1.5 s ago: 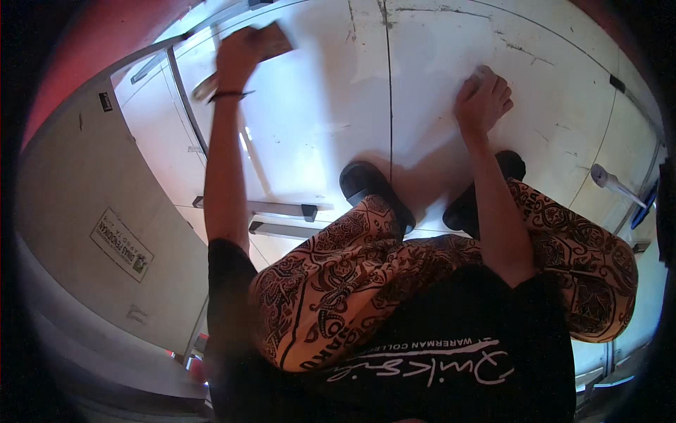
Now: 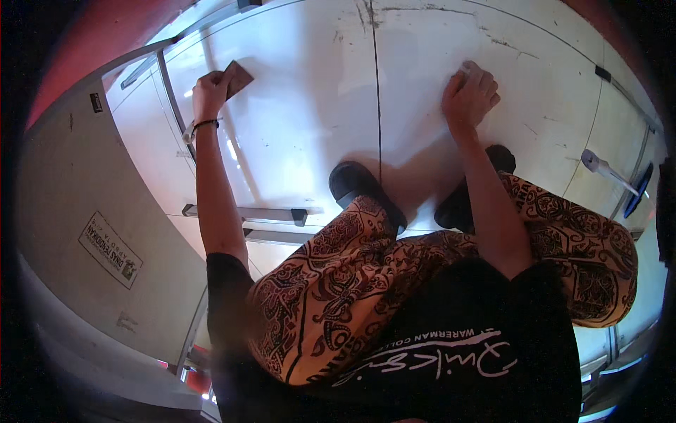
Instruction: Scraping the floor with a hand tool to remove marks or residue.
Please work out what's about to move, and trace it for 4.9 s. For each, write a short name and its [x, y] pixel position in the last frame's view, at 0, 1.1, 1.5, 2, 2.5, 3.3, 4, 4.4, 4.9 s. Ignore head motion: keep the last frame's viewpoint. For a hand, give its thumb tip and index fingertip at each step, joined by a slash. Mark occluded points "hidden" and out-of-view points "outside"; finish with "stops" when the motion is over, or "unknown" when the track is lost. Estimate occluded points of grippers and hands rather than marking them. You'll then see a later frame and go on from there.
metal scraper with wooden handle: [226, 87] [285, 84] [331, 40] [288, 160] [234, 186] [285, 79] [323, 80] [313, 75] [307, 70]
left hand: [230, 68]/[222, 73] [301, 59]/[286, 73] [350, 24]/[329, 30] [288, 140]/[289, 147] [218, 163]/[224, 168] [287, 66]/[285, 74] [327, 53]/[324, 61] [280, 82]/[286, 81] [265, 204]/[269, 203]
right hand: [459, 74]/[467, 64] [462, 79]/[471, 67] [460, 75]/[469, 65] [421, 18]/[419, 15] [294, 55]/[288, 62] [305, 68]/[290, 82] [344, 61]/[330, 70] [340, 52]/[324, 62] [336, 47]/[320, 63]

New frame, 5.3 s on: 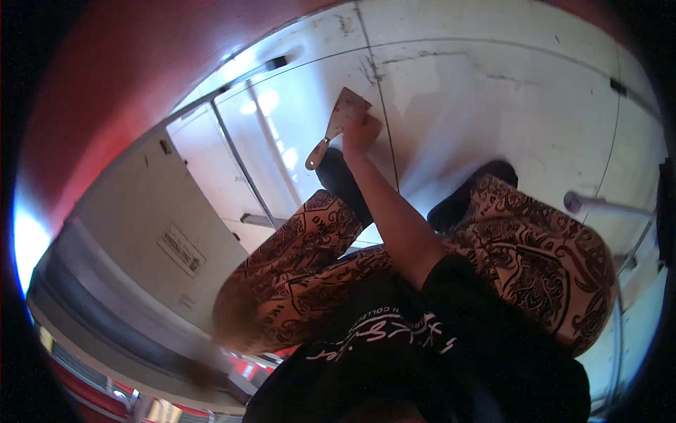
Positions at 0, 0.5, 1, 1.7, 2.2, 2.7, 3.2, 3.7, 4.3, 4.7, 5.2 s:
metal scraper with wooden handle: [339, 122] [340, 121] [338, 133] [362, 128] [359, 121] [358, 121] [341, 135] [331, 87] [338, 87] [339, 85] [338, 79]
left hand: [305, 185]/[307, 184] [317, 155]/[319, 156] [295, 166]/[297, 168] [362, 100]/[363, 110] [360, 98]/[366, 105] [359, 99]/[365, 108] [351, 116]/[353, 129] [353, 76]/[343, 85] [363, 70]/[352, 82] [352, 78]/[338, 82] [358, 73]/[338, 73]
right hand: [364, 102]/[353, 118] [362, 101]/[353, 118] [353, 116]/[346, 123] [371, 108]/[369, 112] [368, 99]/[365, 104] [369, 98]/[364, 102] [356, 115]/[351, 120] [356, 78]/[345, 77] [366, 76]/[355, 74] [353, 80]/[337, 81] [354, 74]/[340, 74]

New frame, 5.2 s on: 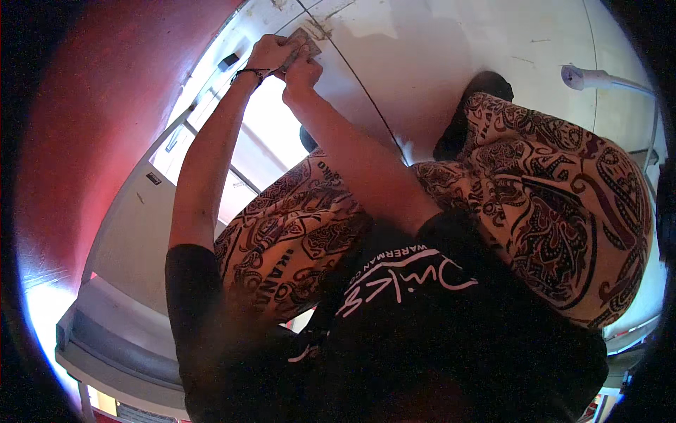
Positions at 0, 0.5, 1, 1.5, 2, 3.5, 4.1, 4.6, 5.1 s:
metal scraper with wooden handle: [290, 55] [298, 53] [288, 85] [312, 57] [276, 80] [267, 83] [280, 66] [293, 45] [280, 77]
left hand: [305, 42]/[289, 50] [311, 37]/[298, 47] [293, 70]/[284, 81] [316, 45]/[309, 57] [284, 61]/[274, 69] [272, 64]/[263, 71] [282, 54]/[275, 55] [298, 31]/[290, 32] [280, 61]/[274, 64]
right hand: [303, 45]/[292, 51] [312, 43]/[299, 49] [297, 74]/[288, 82] [320, 51]/[309, 57] [285, 64]/[279, 74] [273, 65]/[265, 76] [288, 52]/[278, 59] [301, 34]/[288, 38] [286, 66]/[283, 69]

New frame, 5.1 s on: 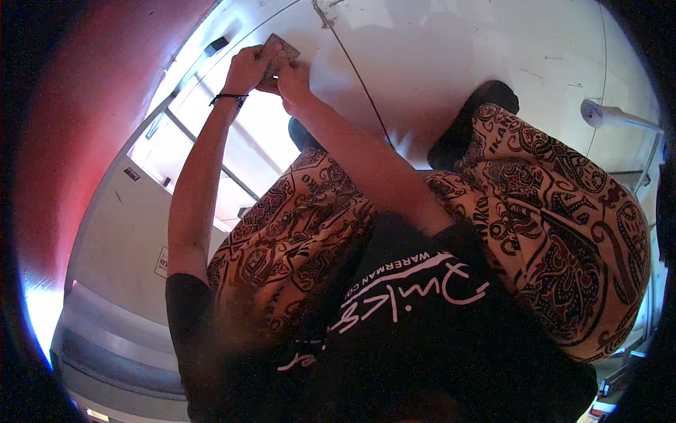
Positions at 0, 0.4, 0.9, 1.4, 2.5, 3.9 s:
metal scraper with wooden handle: [271, 63] [291, 28] [274, 52] [292, 33] [301, 37] [298, 27]
left hand: [274, 46]/[266, 48] [302, 13]/[290, 12] [285, 34]/[270, 38] [300, 21]/[288, 25] [315, 24]/[302, 30] [306, 14]/[295, 21]
right hand: [279, 51]/[275, 55] [305, 15]/[288, 20] [285, 39]/[275, 42] [306, 23]/[292, 25] [319, 29]/[304, 30] [303, 18]/[290, 22]

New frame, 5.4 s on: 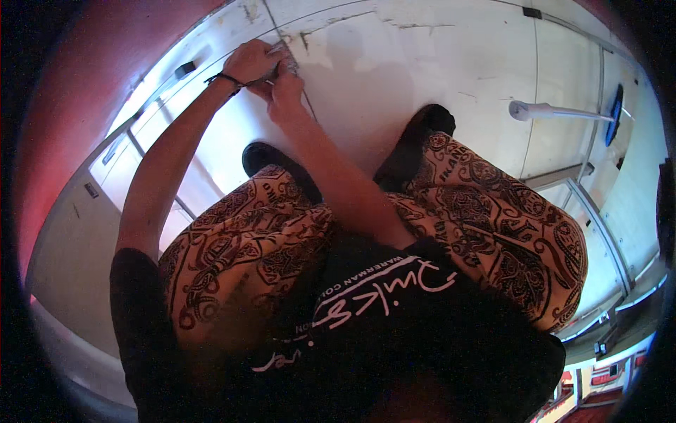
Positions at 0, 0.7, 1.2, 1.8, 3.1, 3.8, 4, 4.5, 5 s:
metal scraper with wooden handle: [270, 70] [275, 70] [274, 67] [265, 74] [300, 110] [295, 107] [292, 88] [288, 76] [259, 75]
left hand: [285, 55]/[270, 59] [284, 54]/[273, 57] [288, 52]/[271, 57] [281, 58]/[266, 65] [307, 76]/[303, 90] [307, 72]/[299, 85] [301, 65]/[298, 74] [300, 52]/[294, 62] [277, 46]/[275, 60]
right hand: [285, 59]/[272, 61] [284, 63]/[270, 66] [286, 60]/[273, 60] [279, 64]/[262, 69] [314, 81]/[306, 93] [311, 78]/[303, 93] [309, 64]/[297, 76] [305, 55]/[296, 60] [275, 59]/[266, 64]

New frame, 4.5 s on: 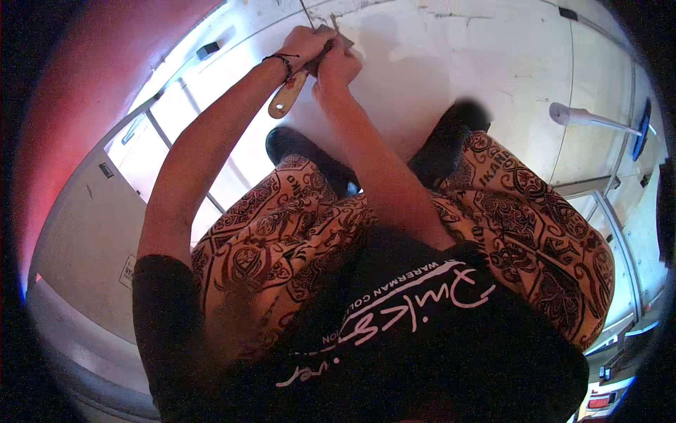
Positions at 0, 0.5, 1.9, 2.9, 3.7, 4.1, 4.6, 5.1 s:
metal scraper with wooden handle: [317, 60] [287, 57] [311, 41] [288, 57] [318, 41] [327, 34] [285, 44] [301, 37]
left hand: [330, 36]/[324, 47] [306, 28]/[304, 43] [320, 22]/[307, 33] [308, 30]/[294, 43] [336, 20]/[315, 32] [339, 15]/[322, 27] [294, 25]/[283, 30] [311, 18]/[298, 24]
right hand: [336, 39]/[326, 43] [304, 42]/[294, 46] [319, 36]/[306, 43] [305, 44]/[293, 48] [333, 33]/[319, 36] [339, 29]/[323, 31] [296, 40]/[279, 43] [315, 36]/[296, 35]

